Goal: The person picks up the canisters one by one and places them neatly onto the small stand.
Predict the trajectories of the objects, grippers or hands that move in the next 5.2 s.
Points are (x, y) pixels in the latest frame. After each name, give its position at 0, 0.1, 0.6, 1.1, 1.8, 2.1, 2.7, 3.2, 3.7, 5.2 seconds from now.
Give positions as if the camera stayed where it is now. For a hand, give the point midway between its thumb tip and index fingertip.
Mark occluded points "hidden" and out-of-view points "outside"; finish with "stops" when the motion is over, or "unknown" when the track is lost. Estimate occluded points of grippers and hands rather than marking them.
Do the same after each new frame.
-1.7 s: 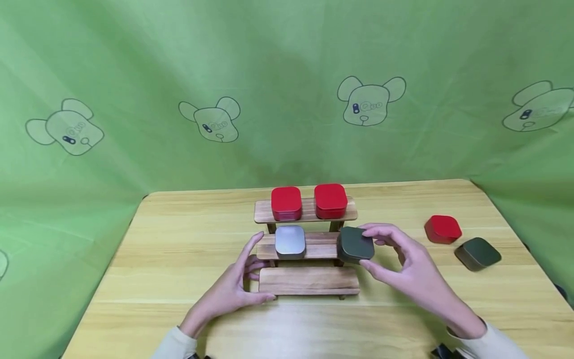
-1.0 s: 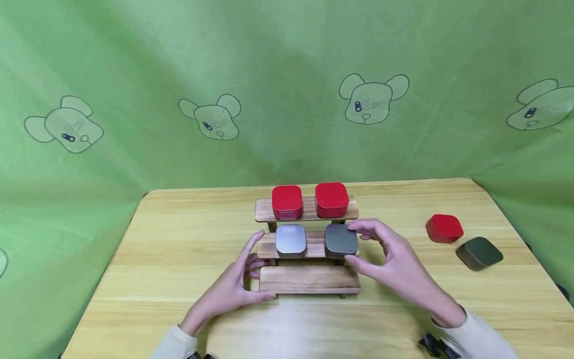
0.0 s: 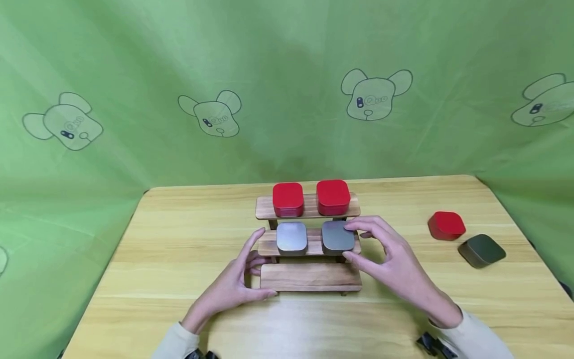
red square canister: (447, 225) (447, 225) (447, 225) (447, 225) (447, 225) (447, 225) (447, 225) (446, 225) (441, 225) (392, 265)
right hand: (358, 242) (359, 241) (359, 240) (374, 240) (415, 226) (430, 220) (454, 217) (460, 221) (453, 225) (412, 272)

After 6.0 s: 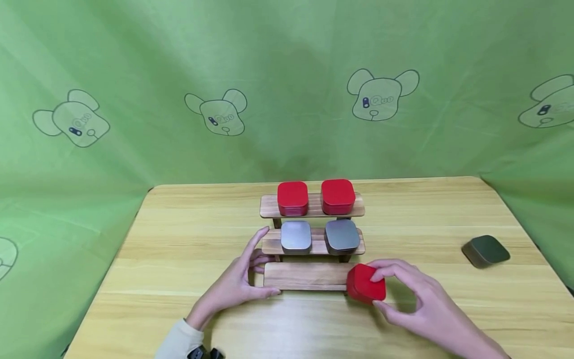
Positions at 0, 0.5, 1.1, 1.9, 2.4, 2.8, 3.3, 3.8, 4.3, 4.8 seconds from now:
red square canister: (366, 283) (347, 284) (321, 285) (303, 276) (300, 273) stops
right hand: (385, 292) (367, 293) (340, 292) (322, 284) (319, 280) (317, 279) (328, 280) (348, 283) (372, 275) (400, 262)

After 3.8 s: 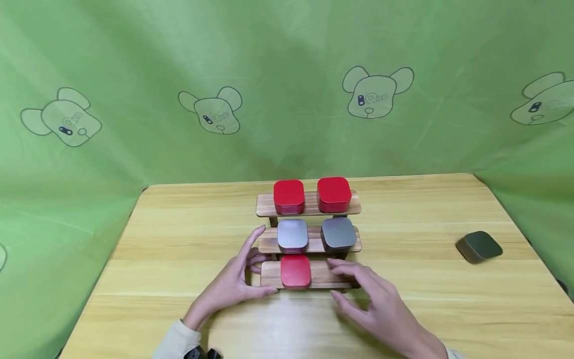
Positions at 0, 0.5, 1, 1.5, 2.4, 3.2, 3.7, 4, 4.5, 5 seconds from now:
dark green square canister: (479, 246) (479, 246) (479, 246) (479, 246) (479, 246) (479, 246) (477, 246) (476, 246) (476, 249) (465, 252)
right hand: (345, 280) (368, 272) (396, 259) (419, 244) (456, 230) (482, 232) (486, 239) (487, 241) (487, 248) (476, 252)

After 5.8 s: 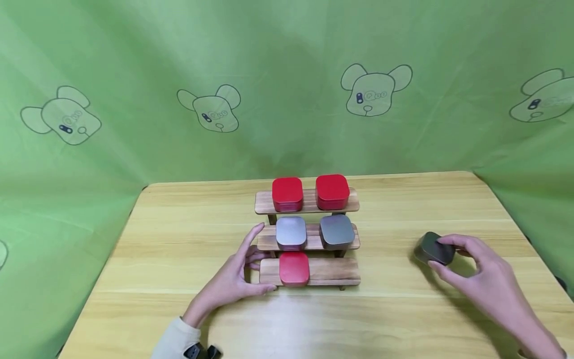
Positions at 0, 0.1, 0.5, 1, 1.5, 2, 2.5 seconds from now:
dark green square canister: (435, 249) (431, 251) (412, 262) (392, 274) (372, 277) (352, 275) (343, 272)
right hand: (447, 255) (444, 256) (428, 267) (407, 281) (384, 282) (365, 279) (358, 277)

